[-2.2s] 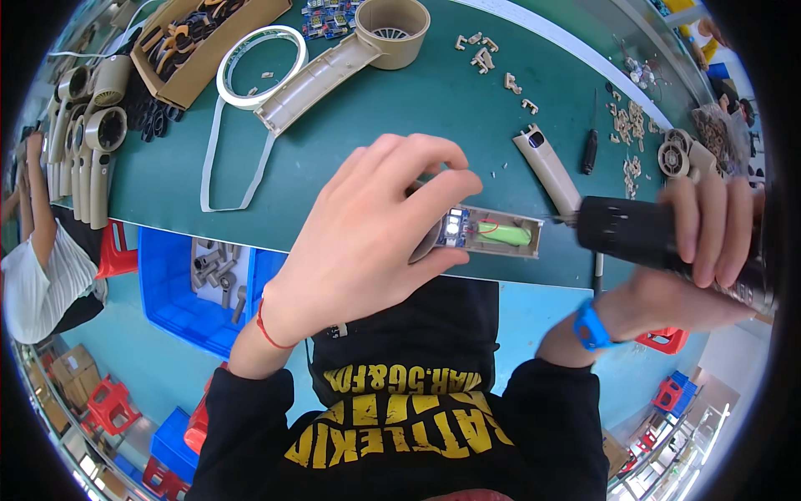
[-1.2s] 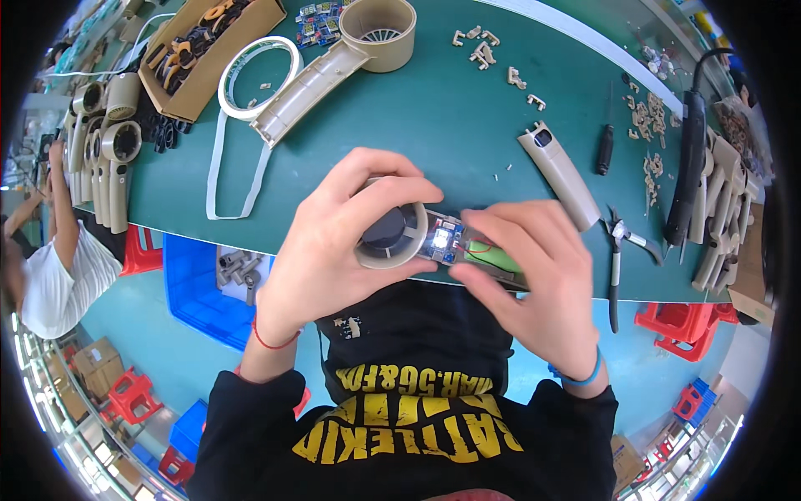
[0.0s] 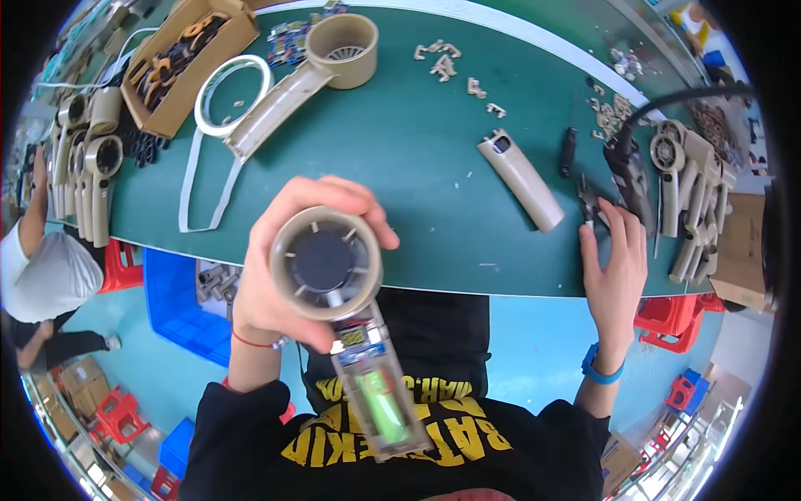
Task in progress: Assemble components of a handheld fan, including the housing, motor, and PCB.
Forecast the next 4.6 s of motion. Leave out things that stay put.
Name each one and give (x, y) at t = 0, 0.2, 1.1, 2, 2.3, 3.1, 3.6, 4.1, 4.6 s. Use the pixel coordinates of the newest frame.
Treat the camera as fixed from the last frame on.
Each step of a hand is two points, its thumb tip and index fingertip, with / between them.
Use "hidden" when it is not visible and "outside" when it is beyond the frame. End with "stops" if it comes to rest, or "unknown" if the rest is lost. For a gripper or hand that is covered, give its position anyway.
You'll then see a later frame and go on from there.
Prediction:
beige fan housing with PCB and green battery: (353, 328) (348, 319) (383, 253) (403, 263) (396, 277) (388, 266) (382, 265) (387, 260) (394, 257)
cylindrical fan motor module with black rotor: (325, 261) (319, 254) (390, 194) (427, 220) (428, 243) (427, 231) (421, 235) (428, 242) (438, 235)
metal tweezers: (658, 225) (658, 225) hidden hidden hidden (439, 288) (440, 289) (436, 299) (431, 310)
left hand: (332, 377)/(355, 200) (301, 371)/(335, 181) (350, 242)/(390, 126) (420, 275)/(411, 144) (424, 332)/(440, 162) (414, 302)/(439, 170) (414, 295)/(441, 174) (418, 291)/(443, 172) (421, 292)/(448, 176)
right hand: (593, 231)/(607, 203) (593, 230)/(603, 200) (685, 232)/(688, 225) (469, 278)/(468, 267) (447, 287)/(461, 304) (447, 280)/(453, 293) (454, 283)/(453, 277) (449, 284)/(453, 283) (443, 296)/(464, 320)

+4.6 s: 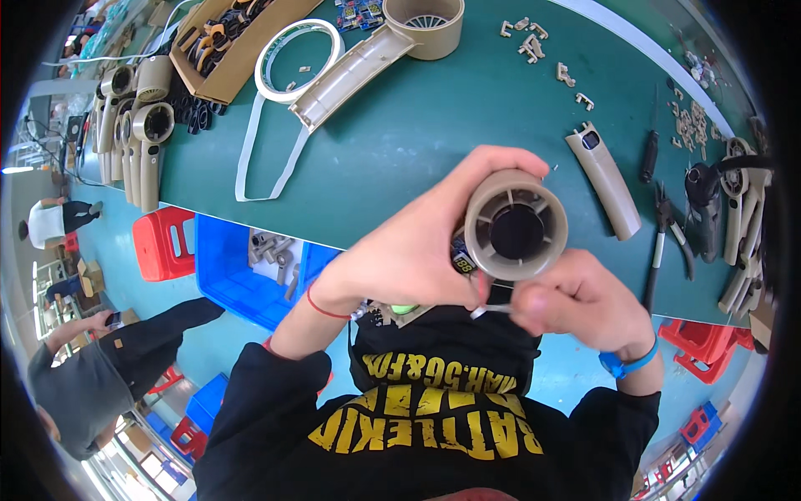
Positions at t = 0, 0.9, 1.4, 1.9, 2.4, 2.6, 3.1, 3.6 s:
beige fan housing with PCB and green battery: (468, 248) (477, 242) (491, 235) (468, 334) (461, 363) (462, 364) (449, 339) (440, 375)
cylindrical fan motor module with black rotor: (517, 230) (528, 210) (540, 214) (510, 328) (499, 356) (500, 359) (477, 339) (467, 371)
metal tweezers: (498, 308) (526, 279) (593, 230) (564, 311) (545, 334) (543, 335) (506, 328) (491, 363)
left hand: (491, 290)/(532, 167) (520, 291)/(506, 140) (496, 262)/(519, 150) (480, 375)/(508, 283) (468, 396)/(499, 318) (466, 396)/(499, 321) (463, 361)/(479, 316) (451, 400)/(458, 351)
right hand: (513, 296)/(529, 323) (489, 284)/(508, 262) (513, 271)/(557, 166) (498, 373)/(522, 279) (484, 404)/(509, 322) (485, 402)/(508, 322) (469, 369)/(486, 313) (459, 396)/(466, 348)

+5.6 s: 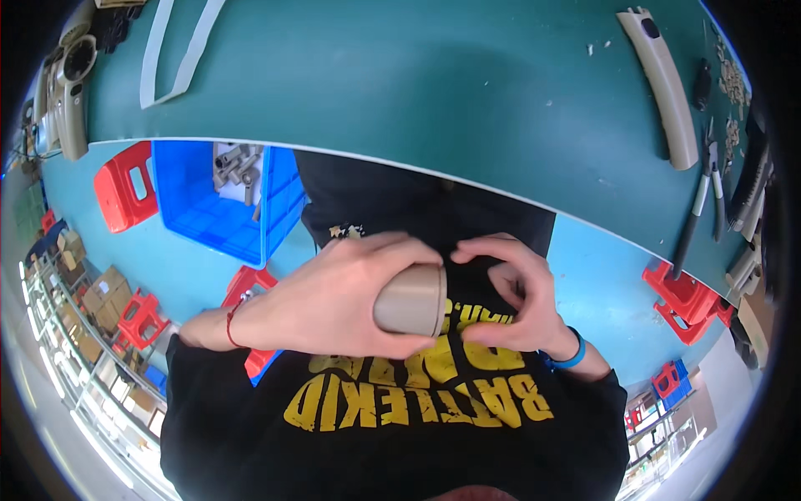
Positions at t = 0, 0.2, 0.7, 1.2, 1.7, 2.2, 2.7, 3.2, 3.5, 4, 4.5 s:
beige fan housing with PCB and green battery: (404, 311) (408, 305) (411, 333) (411, 355) (415, 358) (406, 289) (468, 282) (475, 264) (490, 117) (495, 52) (541, 72)
cylindrical fan motor module with black rotor: (439, 301) (441, 292) (445, 326) (445, 347) (446, 352) (449, 303) (534, 281) (556, 263) (586, 104) (592, 30) (634, 72)
metal tweezers: (513, 287) (486, 274) (483, 302) (477, 325) (475, 328) (485, 292) (647, 232) (732, 184) hidden hidden hidden
left hand: (416, 343)/(432, 265) (424, 333)/(427, 254) (417, 358)/(438, 284) (413, 375)/(435, 308) (413, 378)/(440, 313) (412, 322)/(421, 251) (448, 337)/(495, 206) (450, 321)/(504, 162) (504, 201)/(509, 49) (523, 108)/outside (541, 132)/outside
right hand: (468, 319)/(474, 242) (432, 341)/(437, 253) (440, 368)/(441, 291) (439, 384)/(443, 315) (439, 386)/(446, 318) (445, 336)/(461, 267) (715, 212)/(726, 186) (727, 204)/(734, 188) (740, 174)/(751, 150) unknown

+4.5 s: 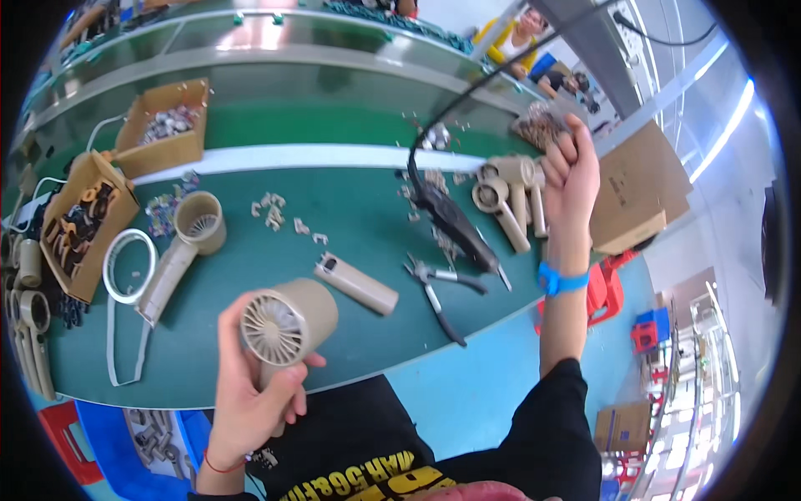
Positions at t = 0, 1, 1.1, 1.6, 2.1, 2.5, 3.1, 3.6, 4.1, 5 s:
beige fan housing with PCB and green battery: (285, 338) (293, 317) (296, 315) (309, 322) (298, 312) (264, 322) (265, 345) (276, 358) (287, 374) (287, 395)
cylindrical fan motor module with black rotor: (320, 307) hidden hidden (295, 296) (279, 289) (242, 302) (316, 322) (318, 354) (345, 362) (339, 377)
small black-handled screwdriver: (385, 249) (368, 312) (378, 317) (372, 321) (372, 301) (375, 269) (379, 230) (359, 244) stops
left hand: (295, 360)/(256, 291) (311, 351)/(287, 271) (311, 353)/(286, 272) (319, 364)/(305, 284) (325, 341)/(294, 272) (294, 361)/(258, 288) (199, 343)/(278, 329) (292, 373)/(282, 328) (301, 397)/(272, 346) (311, 380)/(287, 346)
right hand: (575, 131)/(558, 121) (394, 321)/(346, 281) (394, 326)/(345, 288) (376, 328)/(329, 279) (352, 309)/(313, 267) (311, 322)/(272, 278) (387, 250)/(382, 235) (320, 385)/(303, 311) (339, 415)/(328, 333) (330, 414)/(325, 347)

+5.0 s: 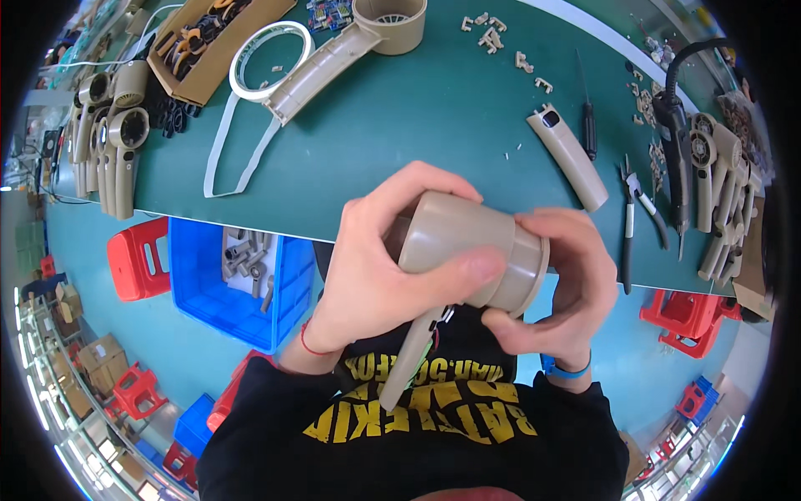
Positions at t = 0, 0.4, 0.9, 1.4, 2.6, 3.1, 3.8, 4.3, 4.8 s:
beige fan housing with PCB and green battery: (447, 269) (435, 270) (435, 253) (452, 242) (465, 238) (455, 237) (465, 292) (365, 248) (311, 169)
cylindrical fan motor module with black rotor: (519, 269) (510, 262) (503, 202) (516, 195) (523, 193) (510, 191) (550, 254) (614, 173) outside
left hand: (505, 268)/(468, 200) (480, 221)/(471, 200) (416, 141)/(485, 168) (440, 148)/(480, 172) (455, 152)/(481, 175) (438, 146)/(472, 176) (484, 216)/(478, 206) (290, 168)/(365, 145) (312, 222)/(267, 139)
right hand: (478, 309)/(525, 223) (476, 317)/(526, 210) (467, 304)/(516, 226) (499, 275)/(505, 259) (507, 272)/(486, 287) (514, 259)/(523, 234) (543, 305)/(556, 213) (605, 234)/(660, 123) (517, 29)/outside

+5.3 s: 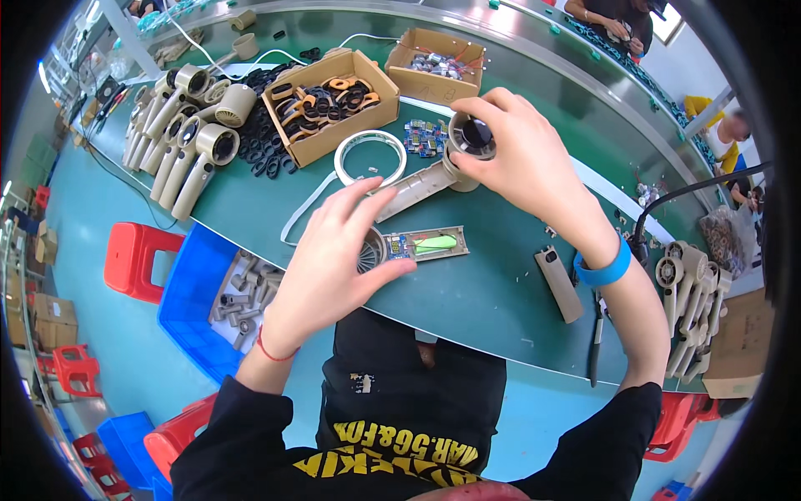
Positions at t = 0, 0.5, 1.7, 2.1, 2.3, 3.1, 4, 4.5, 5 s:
cylindrical fan motor module with black rotor: (472, 140) (477, 139) (586, 273) (611, 269) (596, 273) (576, 294) (596, 322) (574, 296) (570, 277)
empty beige fan housing: (434, 179) (439, 180) (529, 337) (520, 340) (473, 359) (480, 366) (481, 350) (509, 346) (530, 349)
left hand: (405, 264)/(387, 192) (418, 272)/(410, 219) (570, 278)/(563, 278) (556, 288)/(551, 278) (554, 302)/(556, 332) (533, 316)/(532, 320) (513, 232)/(533, 273) (533, 228)/(557, 266) (553, 265)/(569, 284)
right hand: (467, 153)/(466, 108) (461, 148)/(473, 118) (620, 314)/(561, 217) (616, 286)/(608, 222) (587, 322)/(613, 226) (574, 305)/(588, 251) (576, 352)/(626, 299) (566, 335)/(576, 249) (572, 303)/(547, 231)

